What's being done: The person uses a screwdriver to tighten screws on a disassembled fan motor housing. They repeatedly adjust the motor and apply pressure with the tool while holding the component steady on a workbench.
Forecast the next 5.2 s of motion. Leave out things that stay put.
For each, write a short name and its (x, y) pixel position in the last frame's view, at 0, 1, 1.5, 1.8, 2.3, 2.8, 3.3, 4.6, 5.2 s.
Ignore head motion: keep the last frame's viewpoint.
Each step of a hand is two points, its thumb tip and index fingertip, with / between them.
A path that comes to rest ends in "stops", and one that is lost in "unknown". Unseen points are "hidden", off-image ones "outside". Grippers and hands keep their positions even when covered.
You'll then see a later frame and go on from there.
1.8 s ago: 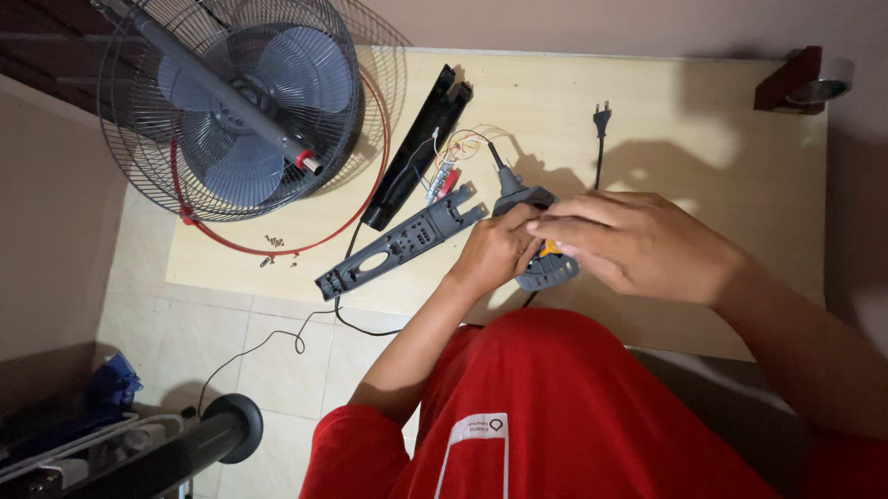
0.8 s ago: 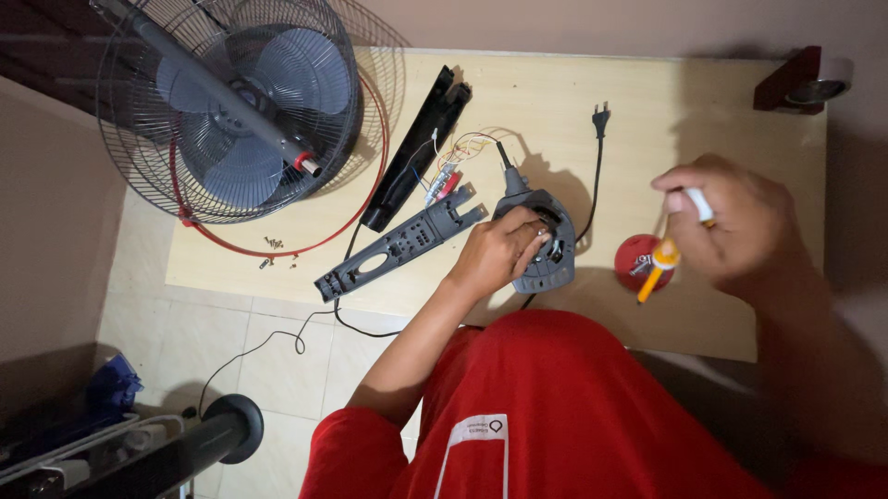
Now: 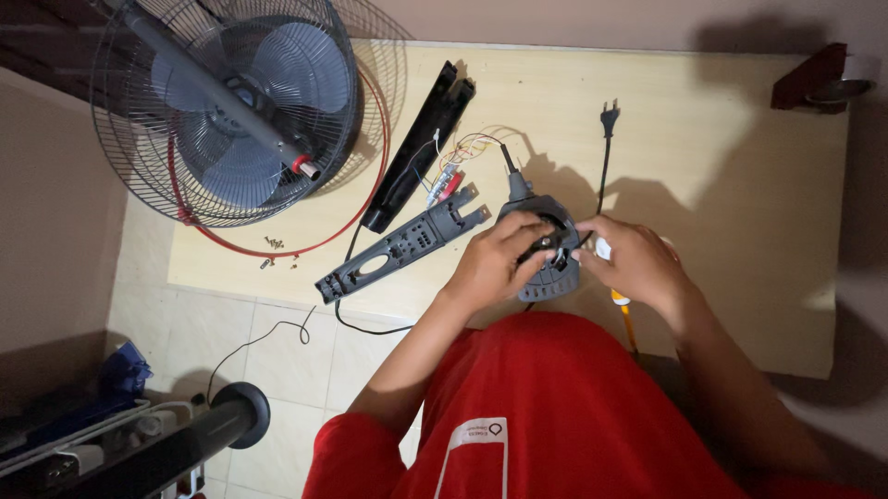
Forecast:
orange and white screwdriver: (617, 291) (616, 291) (614, 292) (633, 293) (640, 252) (553, 225) (544, 226) (535, 237) (527, 217)
gray fan motor housing: (542, 249) (536, 247) (538, 245) (538, 246) (533, 234) (532, 238) (530, 239) (527, 246) (532, 253)
left hand: (551, 256)/(548, 228) (540, 308)/(490, 224) (540, 307)/(491, 222) (544, 312)/(490, 224) (542, 300)/(505, 231) (534, 272)/(501, 217) (535, 272)/(501, 217) (535, 271)/(502, 216) (518, 249)/(507, 200)
right hand: (576, 255)/(580, 228) (583, 261)/(576, 223) (582, 260)/(576, 221) (617, 259)/(621, 226) (671, 217)/(688, 206) (551, 200)/(559, 184) (542, 201)/(552, 186) (513, 244)/(512, 219) (506, 232)/(520, 196)

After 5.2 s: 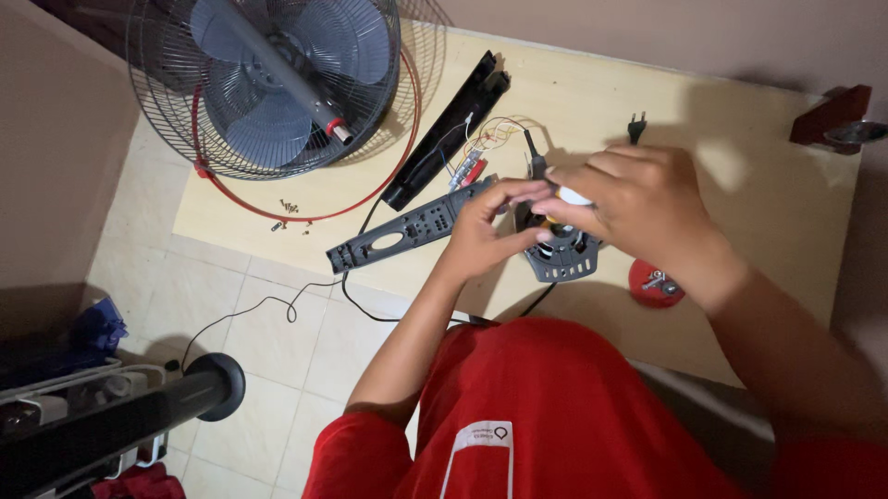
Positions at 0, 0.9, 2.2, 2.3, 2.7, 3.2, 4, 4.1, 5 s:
left hand: (542, 239)/(538, 190) (549, 223)/(550, 181) (547, 213)/(546, 192) (546, 212)/(551, 188) (543, 223)/(555, 178) (547, 221)/(555, 192) (550, 215)/(549, 175) (553, 216)/(556, 176) (549, 218)/(556, 171)
right hand: (540, 216)/(559, 182) (551, 206)/(563, 171) (542, 197)/(565, 159) (555, 203)/(543, 160) (555, 204)/(574, 174) (551, 216)/(554, 174) (538, 206)/(575, 170) (546, 209)/(552, 164) (555, 206)/(563, 168)

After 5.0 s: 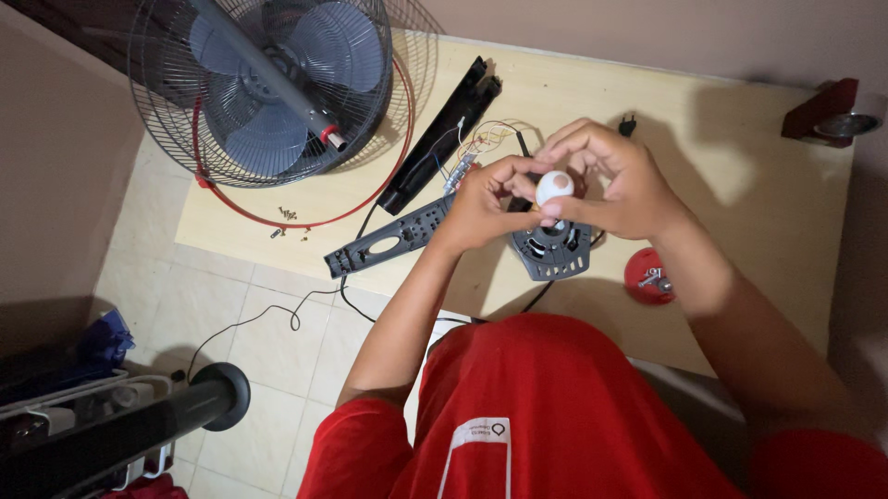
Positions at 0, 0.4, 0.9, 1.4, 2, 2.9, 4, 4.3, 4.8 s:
left hand: (541, 219)/(546, 173) (535, 222)/(552, 164) (542, 219)/(546, 171) (547, 229)/(556, 174) (540, 219)/(529, 200) (547, 214)/(530, 192) (542, 208)/(534, 180) (542, 207)/(554, 171) (552, 217)/(554, 169)
right hand: (544, 205)/(551, 168) (558, 212)/(552, 180) (551, 209)/(552, 169) (544, 209)/(553, 177) (523, 217)/(561, 177) (524, 203)/(577, 178) (523, 194)/(578, 175) (554, 198)/(532, 166) (538, 181)/(567, 168)

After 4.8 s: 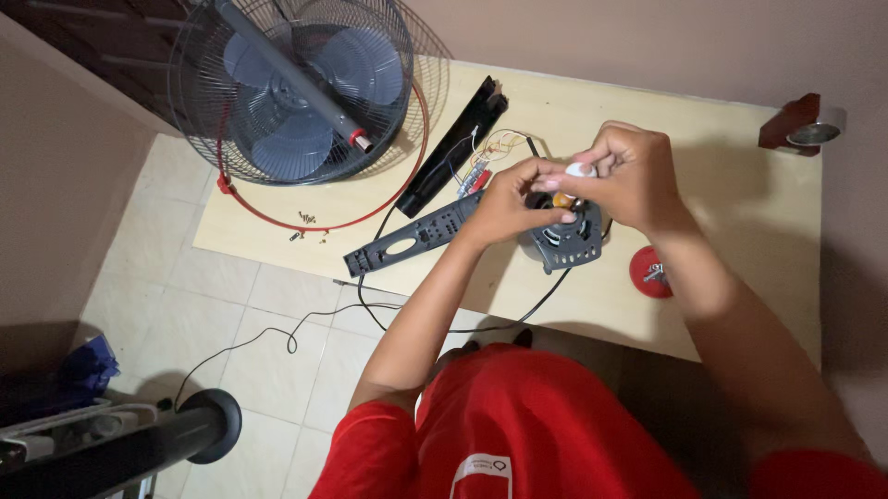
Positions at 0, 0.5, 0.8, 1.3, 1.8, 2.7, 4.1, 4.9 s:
orange and white screwdriver: (566, 194) (567, 186) (568, 193) (564, 196) (566, 202) (556, 210) (618, 215) (615, 224)
left hand: (569, 219)/(570, 174) (564, 213)/(563, 180) (564, 215)/(569, 172) (558, 276)/(544, 178) (560, 283)/(532, 191) (567, 280)/(527, 195) stops
right hand: (559, 181)/(585, 169) (556, 195)/(559, 163) (584, 192)/(566, 168) (569, 197)/(556, 170) (564, 199)/(568, 174) (563, 221)/(557, 182) (637, 220)/(643, 183) (630, 233)/(634, 196)

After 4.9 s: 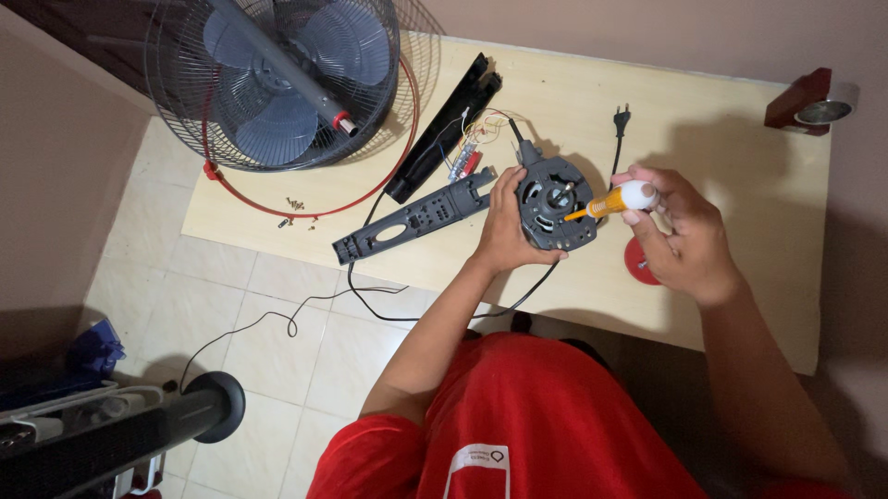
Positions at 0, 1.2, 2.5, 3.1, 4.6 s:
orange and white screwdriver: (612, 202) (585, 201) (745, 234) (724, 301) (637, 245)
right hand: (628, 211)/(632, 173) (594, 219)/(581, 179) (780, 192)/(780, 158) (644, 264)/(653, 259) (586, 215)/(589, 216)

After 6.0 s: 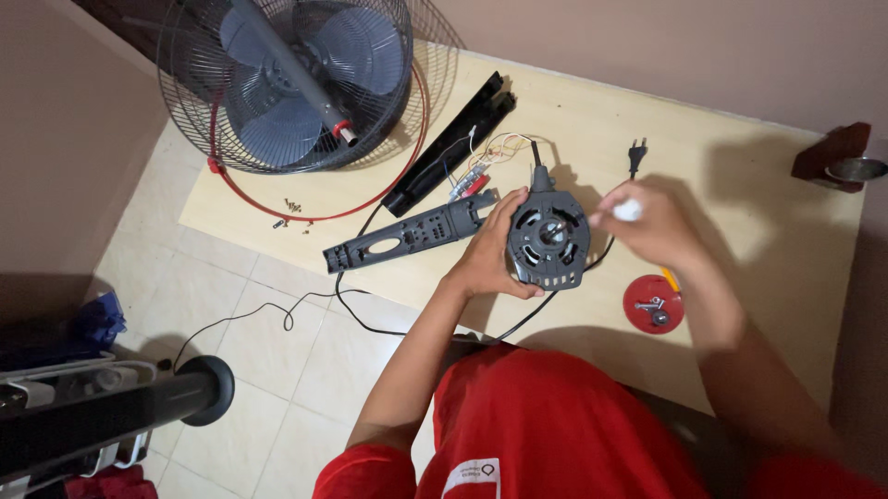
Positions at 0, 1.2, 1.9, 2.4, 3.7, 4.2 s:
orange and white screwdriver: (652, 249) (626, 197) (594, 210) (591, 200) (588, 177) (583, 178)
left hand: (538, 295)/(525, 190) (542, 295)/(521, 192) (546, 289)/(527, 188) (560, 244)/(544, 168) (583, 197)/(588, 162) (571, 193)/(595, 162)
right hand: (597, 221)/(607, 212) (651, 178)/(657, 171) (615, 204)/(590, 198) (568, 204)/(606, 179) (580, 148)/(612, 131) (601, 160)/(589, 135)

